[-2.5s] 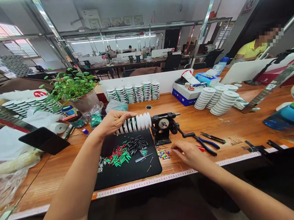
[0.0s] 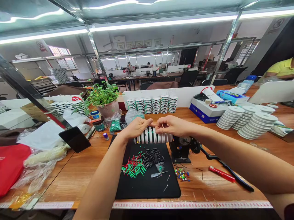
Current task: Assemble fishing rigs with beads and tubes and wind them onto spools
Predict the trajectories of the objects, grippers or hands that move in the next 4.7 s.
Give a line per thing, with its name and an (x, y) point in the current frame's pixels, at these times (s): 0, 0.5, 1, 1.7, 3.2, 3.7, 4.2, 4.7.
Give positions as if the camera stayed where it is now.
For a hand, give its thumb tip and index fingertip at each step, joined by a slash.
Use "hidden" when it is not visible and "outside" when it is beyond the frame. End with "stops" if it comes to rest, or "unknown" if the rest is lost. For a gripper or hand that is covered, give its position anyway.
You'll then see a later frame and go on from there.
right hand: (156, 132)/(158, 133) (155, 130)/(158, 131) (156, 132)/(158, 133) (157, 133)/(163, 133) (185, 159)/(185, 161) (191, 169)/(189, 172) (169, 137)/(168, 138) (153, 131)/(155, 131)

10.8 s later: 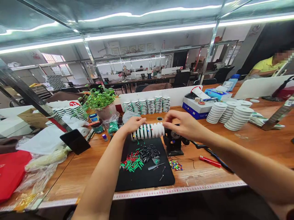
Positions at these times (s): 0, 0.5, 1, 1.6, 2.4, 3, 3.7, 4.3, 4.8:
bunch of green beads on wire threaders: (156, 161) (156, 161) (156, 161) (156, 161) (156, 161) (156, 161) (184, 213) outside outside
right hand: (162, 126)/(166, 127) (283, 174)/(283, 181) outside/(293, 172) outside outside outside outside outside outside

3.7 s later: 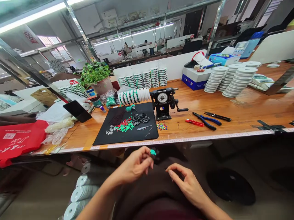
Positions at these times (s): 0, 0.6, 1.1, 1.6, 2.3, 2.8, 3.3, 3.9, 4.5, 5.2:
bunch of green beads on wire threaders: (153, 153) (155, 168) (159, 166) (160, 164) (159, 165) (160, 165) (161, 167) (153, 168) (145, 163) (156, 161)
left hand: (153, 157)/(152, 159) (167, 168)/(163, 173) (164, 166)/(167, 174) (164, 164)/(161, 169) (165, 165)/(160, 170) (167, 166)/(162, 172) (169, 168)/(167, 171) (167, 169)/(165, 172) (159, 165)/(157, 169) (160, 161)/(158, 168)
right hand: (168, 170)/(167, 174) (168, 173)/(168, 179) (173, 163)/(173, 166) (168, 165)/(167, 169) (171, 165)/(168, 165) (171, 167)/(168, 167) (170, 165)/(170, 168) (169, 169)/(167, 165) (189, 161)/(186, 160) (175, 160)/(175, 162)

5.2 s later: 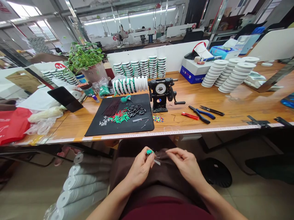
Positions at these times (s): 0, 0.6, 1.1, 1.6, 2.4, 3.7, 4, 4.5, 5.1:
bunch of green beads on wire threaders: (150, 153) (151, 158) (152, 158) (151, 159) (140, 155) (130, 155) (126, 154) (134, 161) (114, 129)
left hand: (154, 153)/(152, 159) (160, 161)/(155, 165) (162, 161)/(156, 166) (163, 162)/(159, 163) (154, 158)/(151, 162) (144, 156)/(144, 161) (138, 156)/(135, 162) (151, 160)/(150, 165) (126, 129)/(126, 130)
right hand: (169, 152)/(168, 153) (163, 155)/(161, 156) (162, 159)/(159, 160) (162, 156)/(161, 159) (165, 160)/(164, 160) (170, 160)/(161, 155) (169, 165)/(167, 171) (182, 157)/(179, 151) (166, 153)/(166, 156)

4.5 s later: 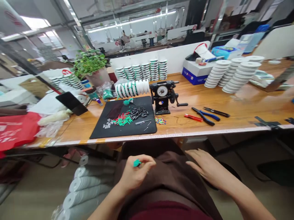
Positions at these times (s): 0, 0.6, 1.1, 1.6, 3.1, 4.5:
bunch of green beads on wire threaders: (137, 163) (117, 132) (128, 122) (133, 139) (150, 157) (157, 154)
left hand: (154, 163)/(153, 168) (129, 132)/(129, 133) (129, 125)/(129, 124) (145, 139)/(143, 142) (167, 160)/(163, 165) (160, 156)/(160, 157)
right hand: (186, 160)/(183, 154) (169, 156)/(170, 159) (163, 164)/(166, 171) (167, 155)/(168, 161) (167, 158)/(167, 161) (170, 153)/(170, 156)

